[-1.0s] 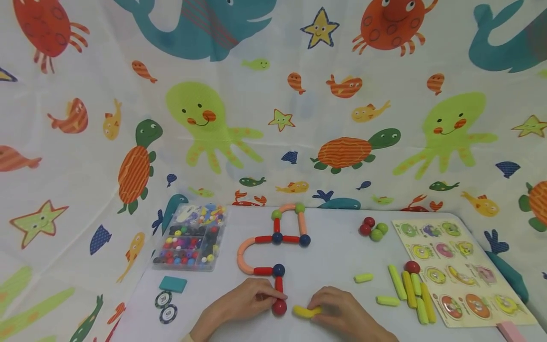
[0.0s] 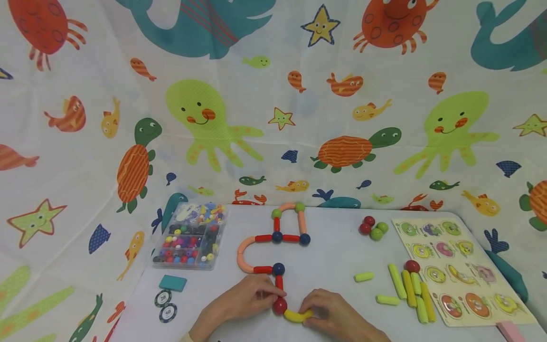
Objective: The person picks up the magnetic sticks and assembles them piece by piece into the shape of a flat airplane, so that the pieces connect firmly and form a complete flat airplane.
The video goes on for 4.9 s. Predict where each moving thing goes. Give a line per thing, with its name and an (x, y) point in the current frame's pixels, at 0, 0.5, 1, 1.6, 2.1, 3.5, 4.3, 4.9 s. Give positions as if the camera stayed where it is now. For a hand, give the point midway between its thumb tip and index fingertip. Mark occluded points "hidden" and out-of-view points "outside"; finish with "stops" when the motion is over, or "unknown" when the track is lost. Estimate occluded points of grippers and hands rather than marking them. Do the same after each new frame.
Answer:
red magnetic ball: (412, 266) (412, 266) (412, 266) (411, 266) (409, 261) (413, 255) (413, 255) (391, 253)
short light green magnetic stick: (416, 283) (416, 283) (416, 283) (416, 283) (416, 283) (416, 276) (401, 337) hidden
left hand: (277, 301) (284, 304) (284, 305) (285, 307) (291, 312) (292, 312) (293, 314) (296, 321)
right hand: (296, 321) (321, 290) (397, 249) (410, 263) (406, 261) (405, 255) (405, 255) (384, 254)

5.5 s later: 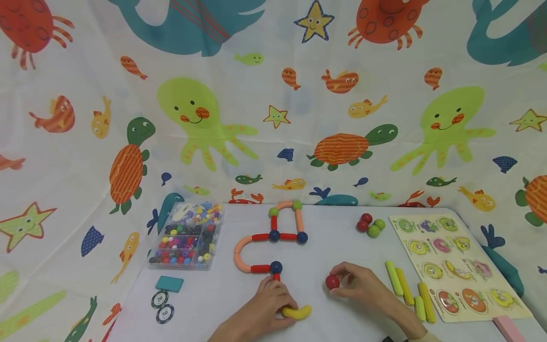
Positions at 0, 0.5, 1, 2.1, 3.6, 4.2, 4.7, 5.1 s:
red magnetic ball: (332, 282) (318, 298) (314, 300) stops
long light green magnetic stick: (394, 277) (394, 277) (394, 277) (394, 278) (367, 263) (318, 269) (312, 275) (312, 279)
right hand: (326, 284) (311, 301) (308, 304) (390, 265) (360, 256) (314, 262) (308, 268) (307, 272)

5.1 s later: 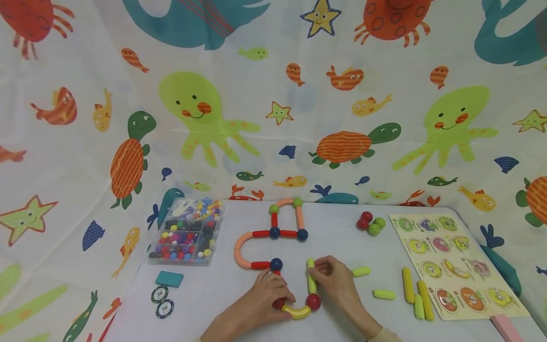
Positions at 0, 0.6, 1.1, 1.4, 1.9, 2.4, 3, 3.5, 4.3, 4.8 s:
green magnetic ball: (373, 229) (373, 229) (373, 229) (374, 230) (374, 230) (349, 232) (311, 252) stops
left hand: (290, 313) (290, 313) (289, 312) (290, 313) (290, 313) (289, 312) (289, 311) (292, 306) (309, 278) (314, 288)
right hand: (307, 269) (314, 266) (370, 227) (374, 225) (370, 231) (345, 231) (307, 252) stops

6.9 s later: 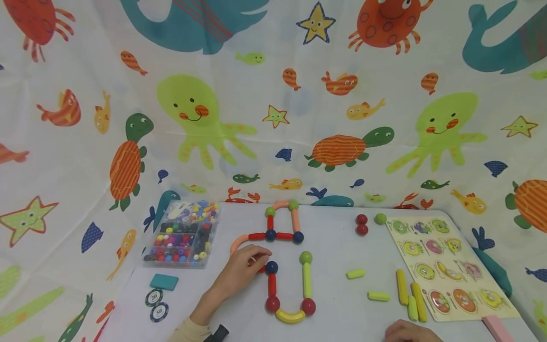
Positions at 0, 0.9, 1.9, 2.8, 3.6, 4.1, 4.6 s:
short light green magnetic stick: hidden (366, 318) (288, 265) stops
left hand: (264, 259) (265, 260) (273, 267) (279, 269) stops
right hand: outside (360, 320) (283, 269) (300, 251) (296, 262) (306, 259) (357, 254)

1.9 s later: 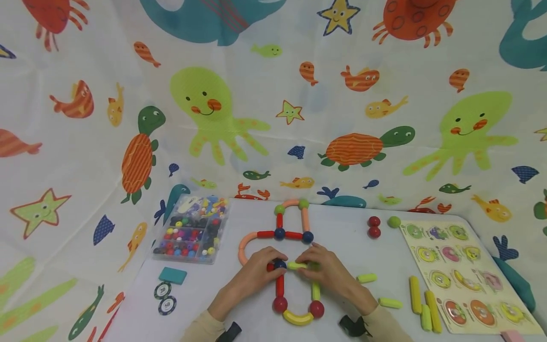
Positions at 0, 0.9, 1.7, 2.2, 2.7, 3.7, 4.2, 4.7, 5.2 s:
long yellow magnetic stick: (415, 294) (415, 294) (415, 294) (415, 294) (413, 294) (410, 293) (401, 272) (342, 253) (328, 246)
right hand: (292, 270) (310, 252) (305, 263) (316, 260) (369, 258) (402, 288) (392, 270) (335, 251) (319, 246)

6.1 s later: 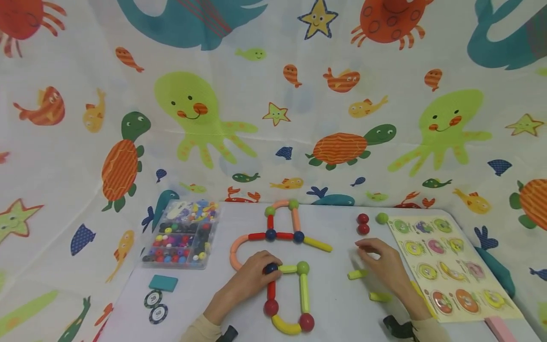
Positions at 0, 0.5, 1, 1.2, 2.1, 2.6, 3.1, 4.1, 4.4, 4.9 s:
long yellow magnetic stick: (423, 299) (423, 299) (422, 300) (422, 298) (360, 266) (327, 265) (324, 263) stops
red magnetic ball: (363, 229) (363, 229) (363, 229) (363, 229) (363, 229) (363, 229) (363, 229) (363, 229) (362, 231) (355, 239)
right hand: (354, 249) (412, 280) (415, 297) (416, 299) (353, 268) (321, 267) (318, 264) (366, 223) (361, 227) (350, 237)

